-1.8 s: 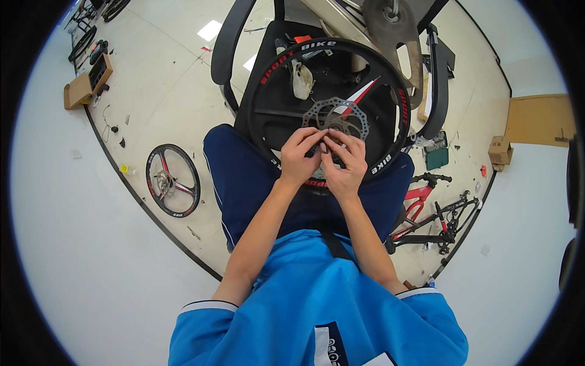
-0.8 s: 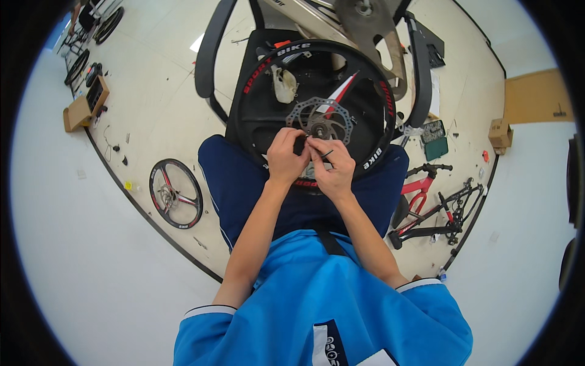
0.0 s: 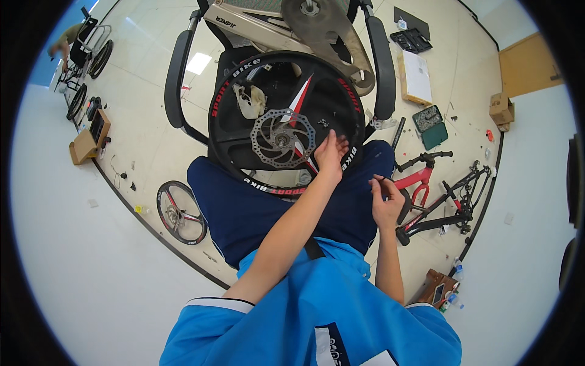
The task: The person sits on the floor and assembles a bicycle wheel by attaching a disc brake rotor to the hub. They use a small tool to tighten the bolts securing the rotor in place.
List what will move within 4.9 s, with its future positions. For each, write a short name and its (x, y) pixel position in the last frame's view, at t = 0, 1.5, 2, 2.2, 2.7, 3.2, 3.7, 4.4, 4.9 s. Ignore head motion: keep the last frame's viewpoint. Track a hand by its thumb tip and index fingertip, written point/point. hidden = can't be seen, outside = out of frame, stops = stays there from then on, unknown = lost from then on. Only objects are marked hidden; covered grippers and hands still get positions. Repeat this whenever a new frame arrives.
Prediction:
left hand: (332, 131)/(338, 134) (246, 160)/(235, 144) (264, 143)/(261, 137) (264, 144)/(263, 141) (265, 149)/(266, 151) (266, 152)/(270, 155) (260, 171)/(268, 172) (269, 171)/(273, 172) (273, 171)/(275, 172)
right hand: (373, 180)/(375, 176) (319, 147)/(322, 129) (314, 137)/(320, 130) (312, 132)/(317, 125) (309, 128)/(312, 121) (319, 119)/(320, 115) (325, 94)/(326, 86) (300, 97)/(305, 90) (307, 118)/(303, 110)

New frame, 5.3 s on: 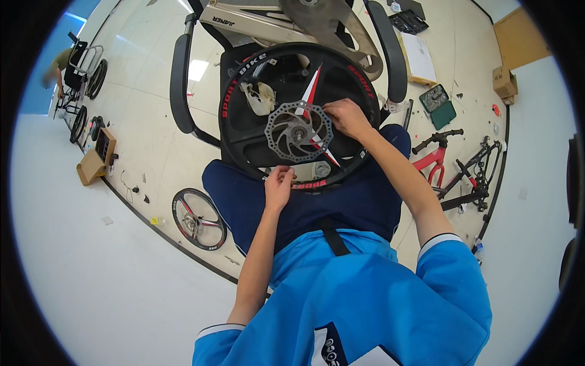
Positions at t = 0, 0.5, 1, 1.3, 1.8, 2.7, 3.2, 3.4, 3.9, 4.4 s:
small rotor bolt: hidden (344, 114) (338, 131) (334, 128) (343, 131) (328, 133) (327, 135) (327, 134) (323, 133) (316, 122)
left hand: (291, 169)/(292, 170) (290, 167)/(292, 168) (286, 121)/(269, 109) (293, 115)/(278, 106) stops
right hand: (330, 117)/(324, 113) (344, 115)/(341, 113) (337, 132)/(334, 127) (333, 129)/(332, 126) (348, 131)/(344, 127) (327, 137)/(328, 133) (325, 137)/(327, 134) (324, 137)/(327, 133) (323, 135)/(325, 130) (317, 128)/(317, 120)

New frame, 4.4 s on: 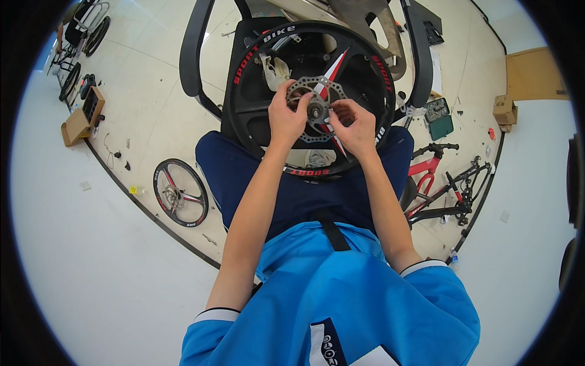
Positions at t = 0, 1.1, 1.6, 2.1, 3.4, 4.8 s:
small rotor bolt: (331, 108) (330, 107) (323, 97) (319, 99) (317, 100) (315, 98)
right hand: (331, 114)/(333, 107) (329, 113)/(331, 106) (326, 104)/(325, 96) (323, 104)/(321, 96) stops

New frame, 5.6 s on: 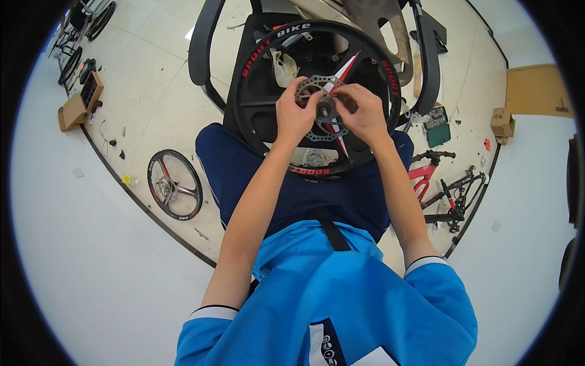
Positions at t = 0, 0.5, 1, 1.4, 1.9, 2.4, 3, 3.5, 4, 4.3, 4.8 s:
black L-shaped hex key: hidden hidden hidden hidden hidden hidden hidden (395, 95) (341, 140) (337, 138) (365, 101)
left hand: (320, 92)/(307, 80) (320, 92)/(308, 81) (320, 93)/(307, 81) (320, 93)/(307, 81) (319, 93)/(306, 80) (319, 94)/(305, 82) (316, 91)/(303, 80) (296, 91)/(287, 84) (335, 149)/(334, 142) (332, 144)/(329, 142) (306, 132)/(289, 130)
right hand: (337, 102)/(336, 93) (331, 104)/(330, 96) (327, 104)/(330, 97) (325, 105)/(329, 97) (328, 103)/(332, 99) (375, 95)/(372, 97) (357, 115)/(354, 112) (386, 94)/(391, 93) (355, 129)/(357, 123) (351, 139)/(350, 125) (350, 107)/(348, 103)

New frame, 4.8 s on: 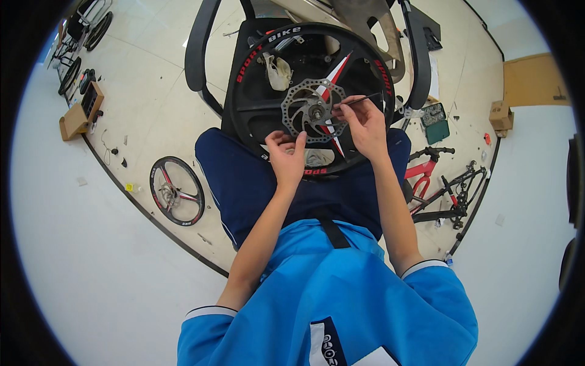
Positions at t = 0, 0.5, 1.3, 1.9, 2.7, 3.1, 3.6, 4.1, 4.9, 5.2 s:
black L-shaped hex key: (358, 100) (347, 103) (343, 104) (334, 108) (339, 99) (338, 102) (331, 108) (334, 111) (331, 109) (329, 106)
left hand: (302, 133)/(286, 132) (308, 126)/(304, 126) (308, 124)/(305, 124) (308, 125)/(306, 124) (309, 123)/(305, 125) (308, 123)/(305, 123) (308, 124)/(303, 126) (304, 121)/(282, 109) (318, 114)/(315, 103) (294, 122)/(282, 119)
right hand: (343, 107)/(342, 103) (332, 108)/(332, 103) (329, 107)/(328, 101) (325, 111)/(321, 102) (321, 103)/(326, 98) (321, 105)/(326, 99) (314, 107)/(332, 106) (310, 102)/(331, 110) (325, 111)/(322, 100) (317, 108)/(328, 106)

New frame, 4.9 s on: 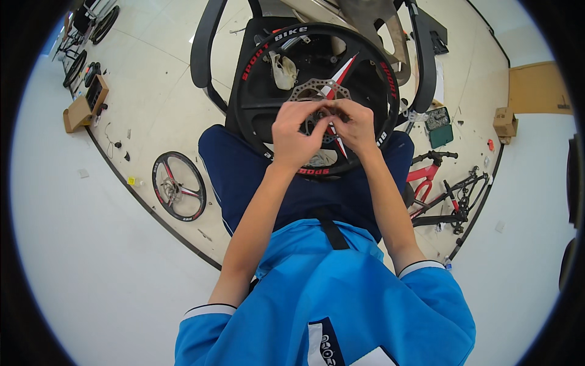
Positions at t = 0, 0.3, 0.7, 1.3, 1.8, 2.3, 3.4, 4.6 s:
left hand: (321, 114)/(318, 103) (297, 122)/(285, 118) (299, 121)/(295, 122) (298, 120)/(286, 118) (300, 122)/(293, 118) stops
right hand: (328, 111)/(325, 100) (320, 108)/(331, 106) (318, 105)/(330, 104) (316, 103)/(332, 106) (324, 105)/(326, 99) (321, 104)/(329, 102) (320, 101)/(326, 95) (321, 107)/(327, 105)

